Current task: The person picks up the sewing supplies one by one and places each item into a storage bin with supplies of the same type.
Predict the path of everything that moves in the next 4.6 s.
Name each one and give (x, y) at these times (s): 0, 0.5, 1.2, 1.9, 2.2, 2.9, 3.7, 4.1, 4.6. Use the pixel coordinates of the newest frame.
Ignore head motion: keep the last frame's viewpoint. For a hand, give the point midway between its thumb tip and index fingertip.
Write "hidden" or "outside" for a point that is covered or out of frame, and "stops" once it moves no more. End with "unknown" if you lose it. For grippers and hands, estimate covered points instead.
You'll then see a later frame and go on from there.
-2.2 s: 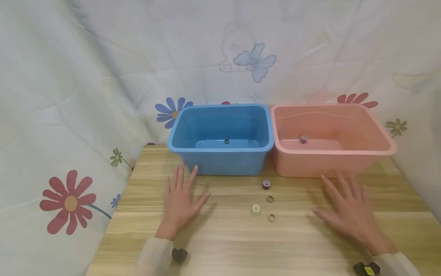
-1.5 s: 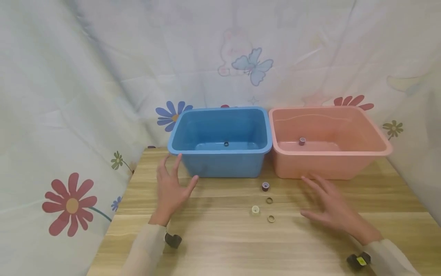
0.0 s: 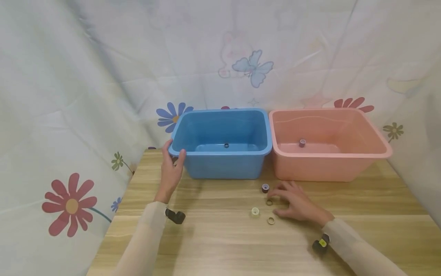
dark metal thimble ring: (269, 202) (271, 205) (271, 206) (270, 199) (270, 194) (267, 155) (248, 124) (238, 118) (232, 114)
right hand: (265, 203) (265, 205) (266, 205) (265, 199) (265, 193) (263, 156) (243, 127) (234, 120) (228, 116)

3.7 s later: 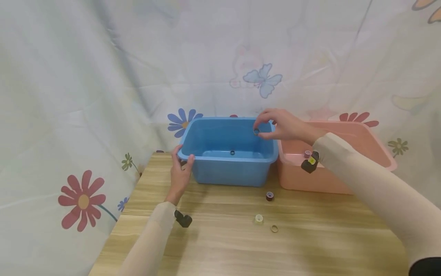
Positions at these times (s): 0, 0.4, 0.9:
dark metal thimble ring: (256, 131) (247, 125) (241, 121)
right hand: (252, 133) (243, 126) (237, 123)

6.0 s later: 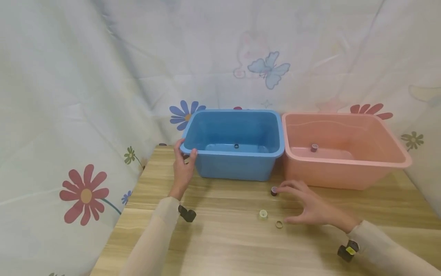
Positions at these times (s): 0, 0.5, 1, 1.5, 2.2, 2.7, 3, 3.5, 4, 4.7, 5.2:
gold metal thimble ring: (279, 225) (279, 225) (279, 225) (279, 225) (278, 221) (278, 221) (281, 216) (282, 208) (283, 201) (280, 194) (281, 174)
right hand: (274, 203) (272, 211) (272, 214) (271, 219) (272, 220) (272, 219) (275, 215) (276, 208) (277, 201) (275, 193) (274, 174)

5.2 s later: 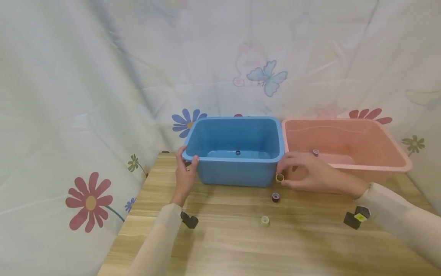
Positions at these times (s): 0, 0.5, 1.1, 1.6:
gold metal thimble ring: (280, 178) (275, 157) (271, 132) (265, 122)
right hand: (274, 178) (271, 159) (266, 135) (259, 123)

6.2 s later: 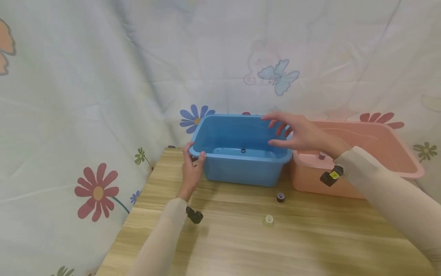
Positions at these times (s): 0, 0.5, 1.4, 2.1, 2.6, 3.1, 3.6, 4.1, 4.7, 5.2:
pale yellow thread spool: (269, 220) (269, 220) (269, 220) (269, 220) (269, 220) (269, 220) (272, 221) (271, 222) (275, 214) (283, 203)
right hand: (261, 133) (271, 152) (273, 176) (269, 201) (266, 211) (265, 218) (265, 220) (265, 220) (269, 211) (276, 201)

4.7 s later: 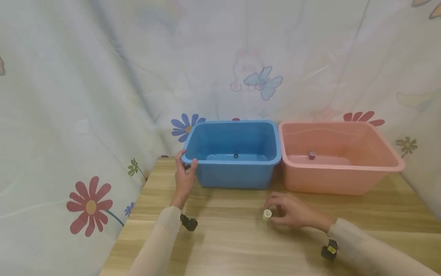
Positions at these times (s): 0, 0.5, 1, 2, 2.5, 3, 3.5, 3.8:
pale yellow thread spool: (267, 215) (273, 204) (279, 192) (289, 151) (296, 133) (306, 122) (313, 120) (323, 120)
right hand: (262, 213) (268, 202) (274, 191) (285, 154) (289, 135) (299, 126) (306, 123) (314, 122)

